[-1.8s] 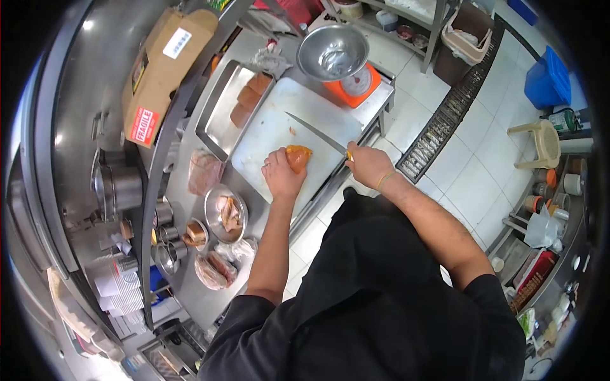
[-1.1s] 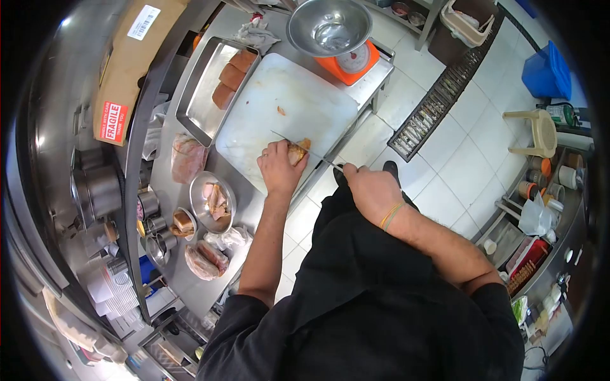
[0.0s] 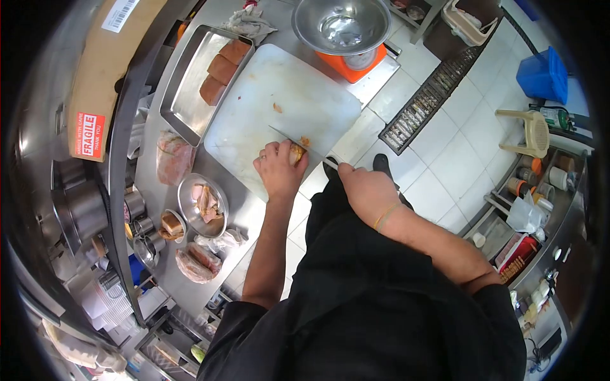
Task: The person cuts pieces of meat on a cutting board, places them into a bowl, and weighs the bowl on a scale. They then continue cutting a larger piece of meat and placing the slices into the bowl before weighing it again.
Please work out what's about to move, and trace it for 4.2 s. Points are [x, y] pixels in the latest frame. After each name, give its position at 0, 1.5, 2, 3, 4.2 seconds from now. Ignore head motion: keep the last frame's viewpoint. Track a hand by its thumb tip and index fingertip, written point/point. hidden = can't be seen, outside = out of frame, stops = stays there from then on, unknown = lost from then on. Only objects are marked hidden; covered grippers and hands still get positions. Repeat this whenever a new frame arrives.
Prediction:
large knife with yellow and white handle: [315, 153] [296, 132] [297, 133] [347, 149] [228, 221]
small brown-skinned meat piece: [296, 151] [222, 134] [207, 109] [200, 104] [201, 108]
left hand: [304, 156]/[290, 143] [228, 144]/[205, 131] [200, 117]/[201, 98] [200, 102]/[181, 100] [176, 214]/[176, 208]
right hand: [352, 182]/[350, 176] [333, 154]/[331, 141] [330, 156]/[333, 147] [349, 181]/[361, 181] [256, 234]/[262, 222]

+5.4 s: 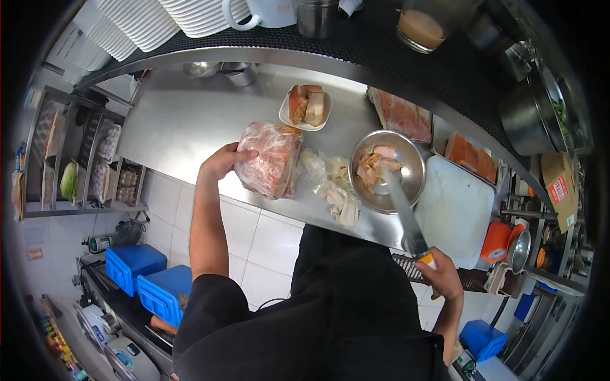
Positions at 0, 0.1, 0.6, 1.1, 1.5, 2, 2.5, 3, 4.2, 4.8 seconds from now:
large knife with yellow and white handle: [408, 221] [383, 221] [341, 216] [413, 259] [460, 302] [460, 297] [456, 294] [458, 296] [468, 290] [476, 272]
large frosty pork slab: [267, 159] [270, 159] [269, 161] [339, 174] [455, 227] [459, 229] [459, 229] [459, 229] [459, 229] [465, 234]
left hand: [256, 152]/[255, 148] [256, 151]/[255, 148] [254, 156]/[255, 150] [318, 173]/[319, 159] [456, 220]/[450, 211] [451, 215]/[445, 204] [456, 218]/[454, 208] [445, 206]/[442, 204] [350, 208]/[344, 203] [460, 249]/[463, 220]
right hand: [417, 264]/[424, 264] [399, 254]/[407, 251] [349, 237]/[355, 236] [419, 285]/[422, 284] [454, 320]/[453, 320] [451, 313]/[451, 314] [448, 309]/[447, 312] [448, 313]/[448, 315] [456, 307]/[456, 311] [468, 291]/[470, 288]

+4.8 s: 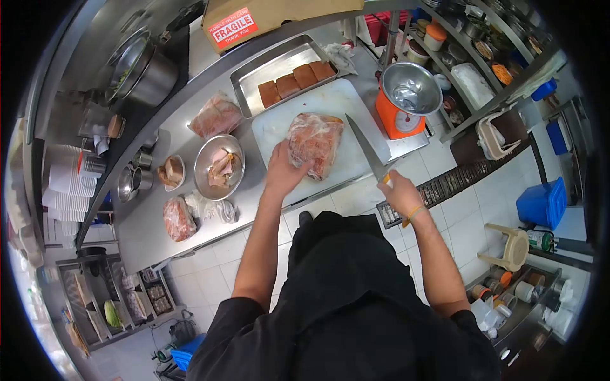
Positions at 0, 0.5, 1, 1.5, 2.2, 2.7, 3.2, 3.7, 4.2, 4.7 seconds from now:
large knife with yellow and white handle: [373, 160] [351, 132] [384, 175] [357, 163] [325, 148] [316, 137] [311, 125] [319, 133] [324, 140] [328, 143]
large frosty pork slab: [315, 144] [318, 141] [324, 141] [316, 133] [314, 133] [315, 129] [314, 125] [315, 128] [318, 130] [319, 133]
left hand: [310, 161]/[286, 139] [313, 172]/[306, 167] [303, 159]/[341, 130] [305, 139]/[290, 109] [308, 149]/[302, 112] [311, 159]/[301, 114] [307, 158]/[302, 116] [314, 160]/[307, 120] stops
right hand: [381, 186]/[390, 179] [372, 148]/[374, 144] [393, 203]/[402, 198] [364, 192]/[374, 190] [333, 179]/[345, 175] [329, 166]/[336, 164] [321, 149]/[332, 143] [332, 163]/[340, 159] [336, 172]/[345, 166] [338, 175]/[348, 172]

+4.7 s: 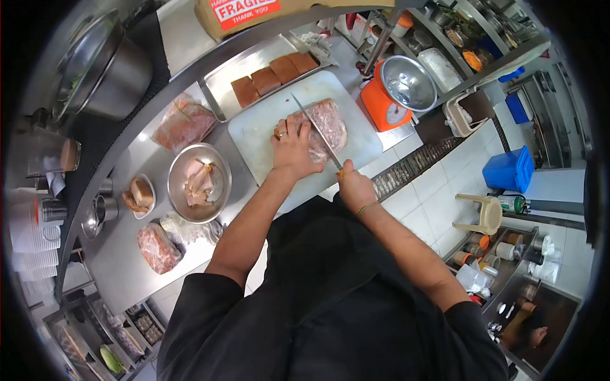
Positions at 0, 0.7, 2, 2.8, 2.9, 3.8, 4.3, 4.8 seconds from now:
large knife with yellow and white handle: [324, 142] [321, 139] [327, 149] [329, 151] [328, 151] [327, 149] [315, 134] [316, 127]
left hand: [316, 165]/[303, 124] [315, 162]/[297, 118] [351, 121]/[351, 102] [354, 119]/[358, 97] [353, 123]/[358, 101] [334, 128]/[325, 98] [312, 161]/[296, 118] [315, 160]/[299, 121]
right hand: [338, 175]/[348, 172] [344, 164]/[348, 159] [346, 168]/[347, 164] [345, 170]/[347, 167] [344, 169]/[345, 166] [340, 166]/[342, 163] [337, 165]/[339, 161] [334, 156]/[341, 144]

